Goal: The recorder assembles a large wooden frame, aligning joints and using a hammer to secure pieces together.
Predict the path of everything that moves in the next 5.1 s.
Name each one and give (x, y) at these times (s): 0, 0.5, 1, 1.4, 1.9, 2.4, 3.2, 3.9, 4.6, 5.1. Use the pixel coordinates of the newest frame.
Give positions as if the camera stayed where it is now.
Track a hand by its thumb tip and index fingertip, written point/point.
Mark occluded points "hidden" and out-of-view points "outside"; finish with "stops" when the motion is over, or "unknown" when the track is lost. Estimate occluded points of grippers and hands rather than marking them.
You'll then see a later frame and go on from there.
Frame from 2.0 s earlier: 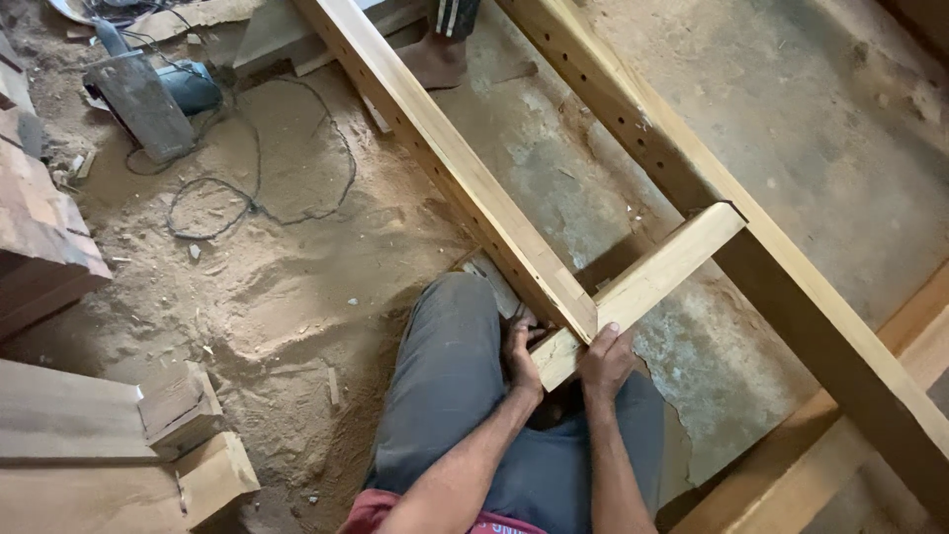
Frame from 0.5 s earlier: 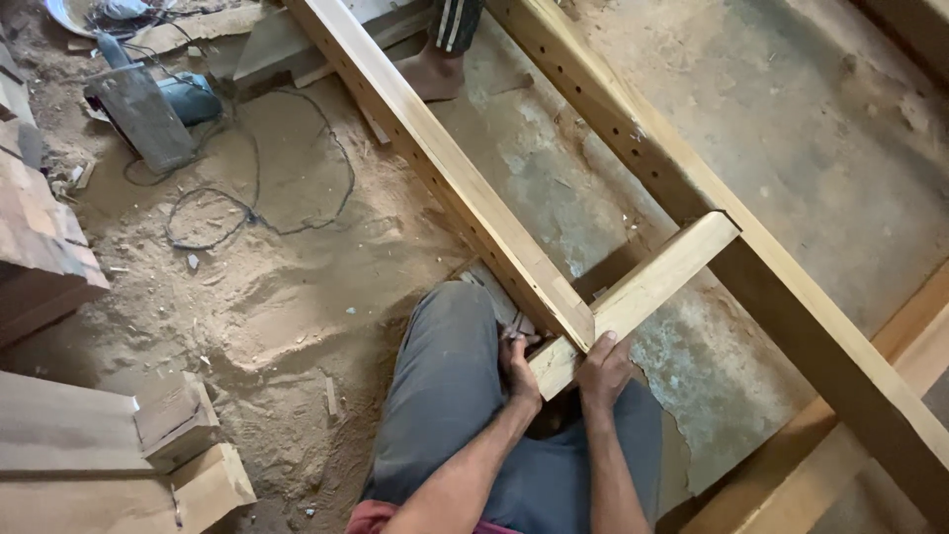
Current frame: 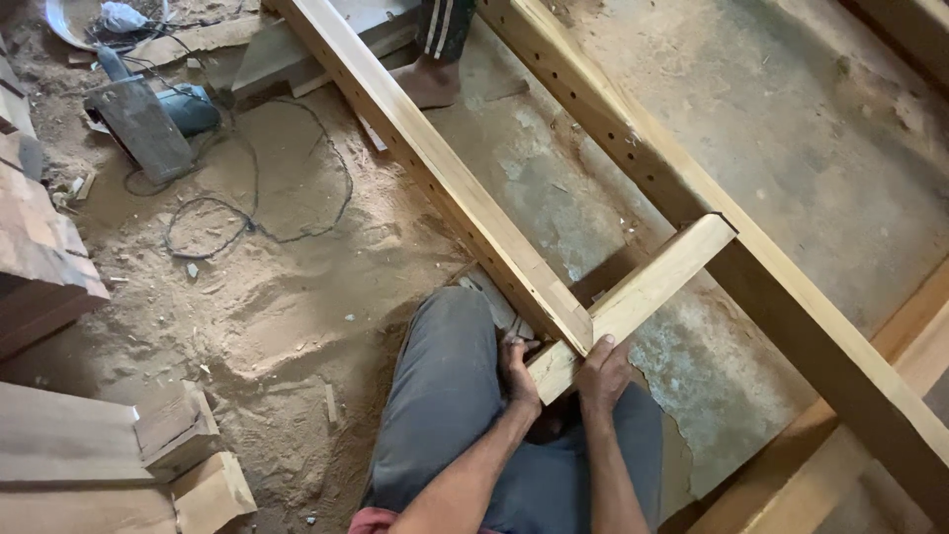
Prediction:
right hand: (608, 337)/(614, 332) (607, 338)/(609, 338) (608, 337)/(613, 336) (602, 340)/(604, 345) (604, 338)/(610, 334) (607, 340)/(615, 331) (606, 349)/(618, 350) (608, 350)/(640, 346) stops

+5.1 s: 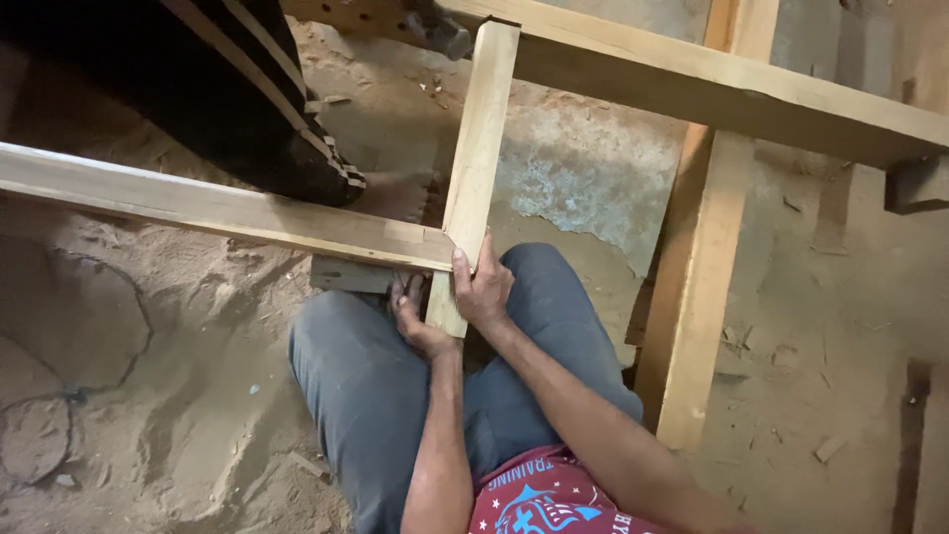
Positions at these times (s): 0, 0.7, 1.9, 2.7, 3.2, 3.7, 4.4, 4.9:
left hand: (401, 300)/(400, 276) (407, 294)/(405, 271) (404, 289)/(403, 265) (403, 289)/(404, 271) (403, 282)/(399, 260) stops
right hand: (459, 252)/(485, 222) (462, 247)/(487, 219) (483, 275)/(508, 247) (488, 294)/(481, 278) (492, 285)/(486, 269) stops

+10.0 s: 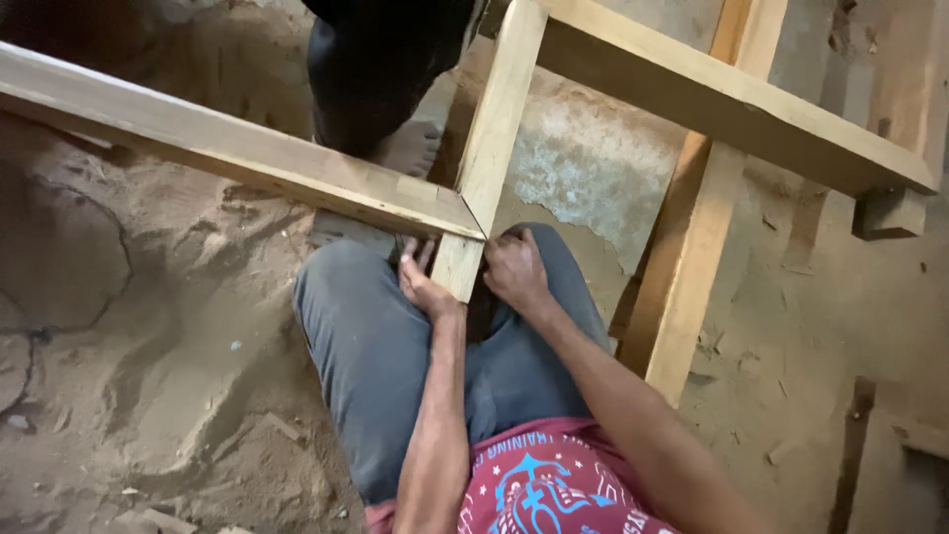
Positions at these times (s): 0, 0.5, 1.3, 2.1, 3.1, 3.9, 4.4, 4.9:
left hand: (405, 251)/(414, 232) (403, 251)/(413, 233) (404, 254)/(410, 233) (405, 255)/(409, 234) (405, 255)/(405, 236) (409, 254)/(411, 239) (417, 250)/(414, 243) (426, 252)/(420, 247)
right hand: (491, 263)/(491, 244) (492, 266)/(492, 250) (492, 265)/(490, 253) (493, 267)/(490, 252) (493, 271)/(491, 258) (498, 275)/(497, 267) (479, 281)/(476, 271) (461, 289)/(447, 282)

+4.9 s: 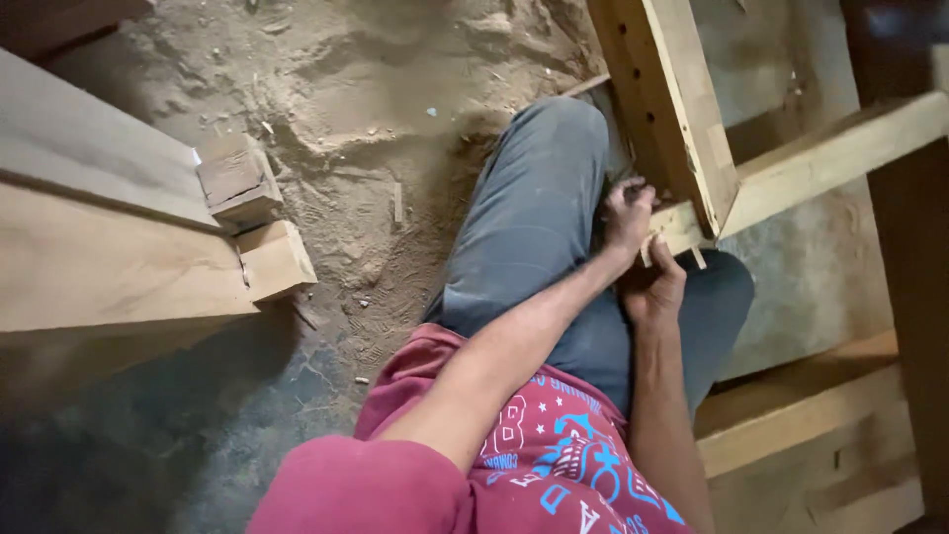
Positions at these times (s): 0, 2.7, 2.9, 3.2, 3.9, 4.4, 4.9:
left hand: (648, 186)/(643, 178) (635, 110)/(630, 102) (783, 216)/(805, 194) (769, 502)/(847, 501) (678, 491)/(740, 475) (702, 500)/(757, 494) (715, 486)/(767, 464)
right hand: (661, 238)/(649, 223) (704, 444)/(700, 437) (688, 462)/(694, 467) (699, 475)/(707, 490) outside outside outside

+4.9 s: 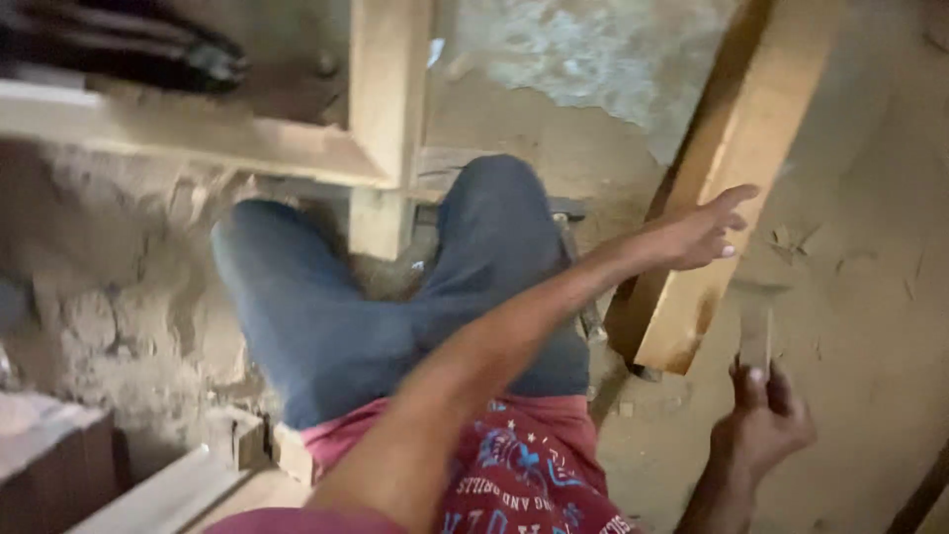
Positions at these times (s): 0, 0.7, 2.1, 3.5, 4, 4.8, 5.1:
small flat wooden strip: (755, 338) (215, 284) (244, 215) (255, 212) (279, 211) (283, 209) (274, 203)
left hand: (692, 281)/(720, 209) (278, 279)/(238, 258) (282, 207)/(261, 197) (288, 204)/(268, 190) (296, 191)/(290, 183) (298, 180)/(289, 176) (290, 177)/(304, 172)
right hand: (751, 375)/(763, 367) (338, 240)/(303, 240) (317, 215)/(329, 202) (318, 206)/(330, 196) (310, 212)/(320, 203) (323, 197)/(330, 188) (327, 189)/(342, 189)

